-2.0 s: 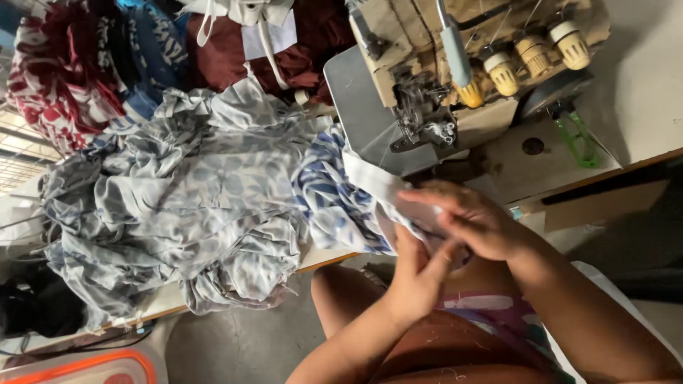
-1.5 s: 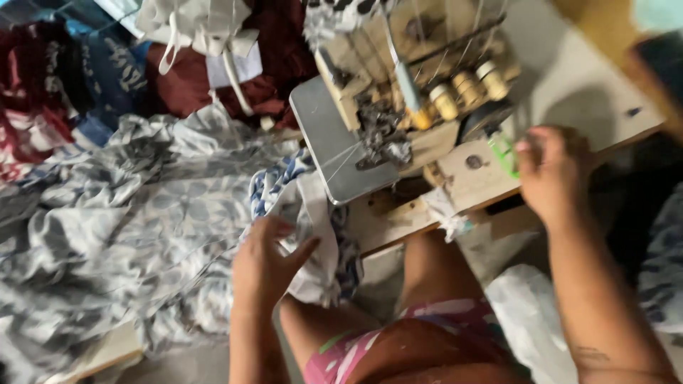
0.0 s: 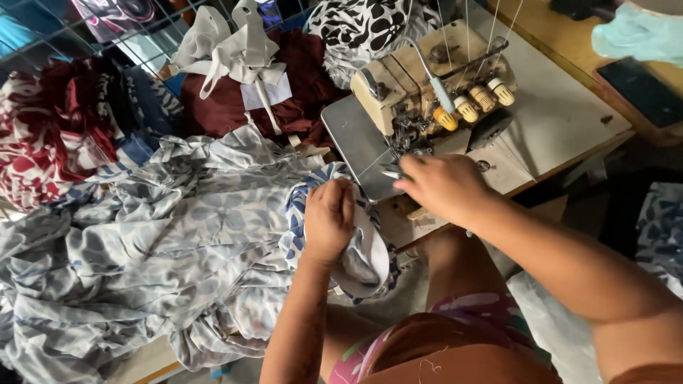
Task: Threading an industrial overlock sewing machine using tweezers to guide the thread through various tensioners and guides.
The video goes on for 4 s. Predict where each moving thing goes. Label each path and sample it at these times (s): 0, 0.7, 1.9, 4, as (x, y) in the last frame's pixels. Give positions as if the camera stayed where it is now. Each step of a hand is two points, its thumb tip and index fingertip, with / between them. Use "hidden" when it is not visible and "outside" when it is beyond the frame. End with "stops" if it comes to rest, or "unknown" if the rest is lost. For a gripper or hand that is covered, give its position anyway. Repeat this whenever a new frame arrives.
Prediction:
blue and white patterned garment with white band: (347, 235) (345, 225) (396, 247) (396, 247)
green thread snips: (395, 174) (389, 182) (522, 162) (522, 162)
hinged sewing machine front cover: (452, 144) (452, 144) (448, 158) (459, 181)
left hand: (351, 190)/(349, 191) (349, 210)/(349, 208) (399, 195)/(385, 162) (391, 189)/(376, 160)
right hand: (401, 183)/(405, 172) (393, 188)/(398, 183) (421, 172)/(415, 165) outside

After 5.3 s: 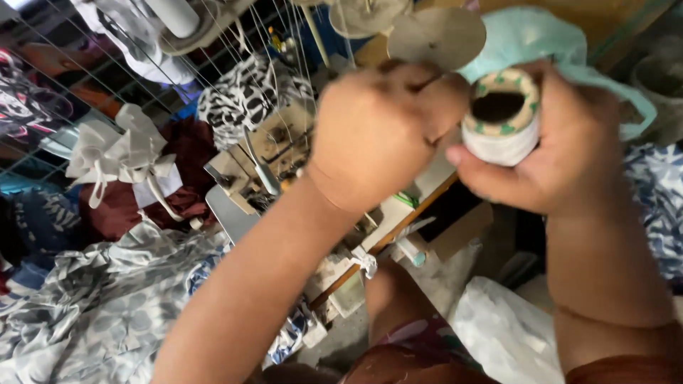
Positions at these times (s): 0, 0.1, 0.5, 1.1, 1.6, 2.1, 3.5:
used white thread cone with green-patterned core: (502, 119) (528, 110) (496, 226) hidden hidden hidden hidden
full white thread cone: hidden hidden hidden hidden hidden outside (276, 336)
mint green plastic bag: (539, 45) (539, 45) (539, 45) (567, 4) (553, 19) (589, 8) (589, 8)
left hand: (433, 88)/(443, 102) (422, 79)/(441, 92) (448, 90)/(406, 106) (449, 111)/(412, 131) (444, 116)/(409, 127) (434, 119)/(407, 123) (259, 336)/(278, 297)
right hand: (453, 143)/(508, 89) (474, 142)/(531, 94) (483, 229)/(490, 209) (573, 51)/(556, 50) (592, 16)/(596, 23) outside (300, 352)/(305, 345)

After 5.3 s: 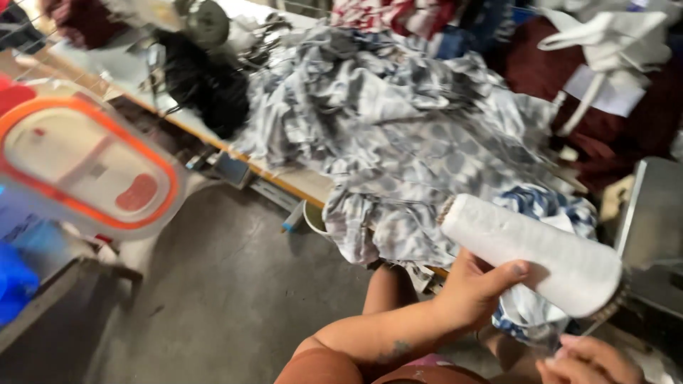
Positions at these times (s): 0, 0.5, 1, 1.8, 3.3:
full white thread cone: (531, 256) (518, 273) (490, 333) (471, 366) (499, 351)
clear plastic wrapper: (555, 339) (563, 345) (572, 352) outside hidden
left hand: (522, 265)/(521, 236) (489, 256)/(521, 271) (488, 339)/(534, 312) outside/(542, 345) (558, 367)/(575, 328)

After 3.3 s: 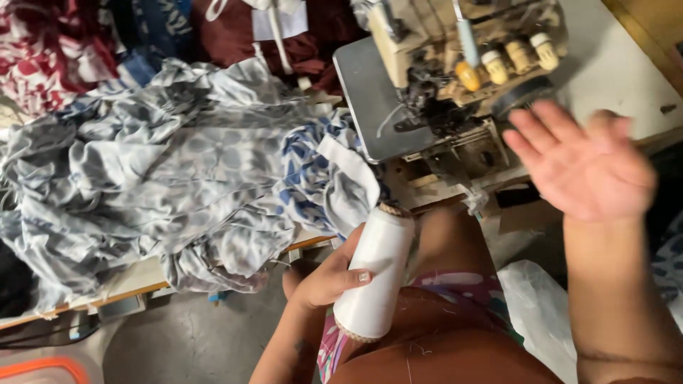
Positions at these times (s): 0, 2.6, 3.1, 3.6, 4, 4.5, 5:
full white thread cone: (375, 273) outside stops
right hand: (604, 136)/(603, 134) outside outside unknown

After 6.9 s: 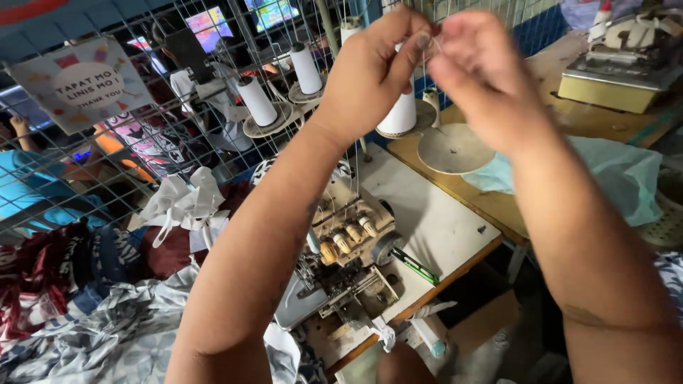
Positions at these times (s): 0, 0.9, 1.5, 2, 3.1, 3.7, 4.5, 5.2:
green thread snips: (415, 266) (415, 266) (449, 228) (484, 189) hidden (416, 271) stops
left hand: (420, 37)/(424, 45) (432, 158)/(433, 152) (415, 185)/(438, 190) (415, 192)/(438, 186) outside outside outside/(265, 376) (283, 241)/(267, 230)
right hand: (452, 57)/(459, 33) (485, 200)/(483, 209) (427, 268)/(428, 270) (478, 192)/(485, 184) outside (419, 283)/(433, 281) (381, 201)/(391, 219) (336, 314)/(330, 300)

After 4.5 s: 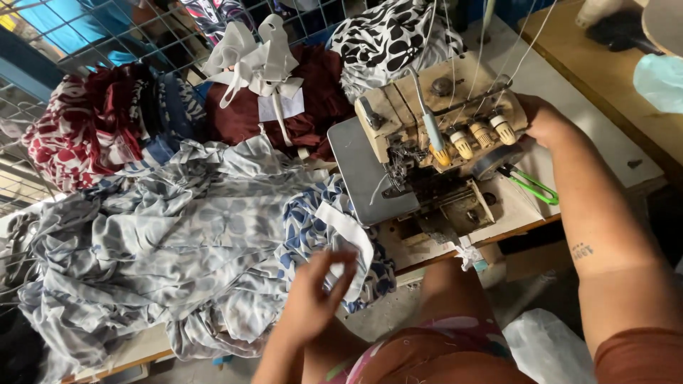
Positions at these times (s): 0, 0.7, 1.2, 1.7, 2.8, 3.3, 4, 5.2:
metal tweezers: hidden hidden hidden hidden (539, 209) (483, 196) (426, 194) (341, 359)
left hand: (351, 269)/(352, 255) (395, 112)/(375, 94) (391, 111)/(374, 97) (381, 115)/(367, 103) (383, 181)/(377, 177) (376, 179)/(378, 190) (375, 180)/(375, 192) (243, 315)/(242, 312)
right hand: (517, 85)/(519, 113) (441, 213)/(437, 196) (409, 218)/(410, 190) (380, 247)/(379, 217) (560, 225)/(566, 225) (516, 202)/(497, 202) (425, 199)/(418, 189) (350, 362)/(341, 365)

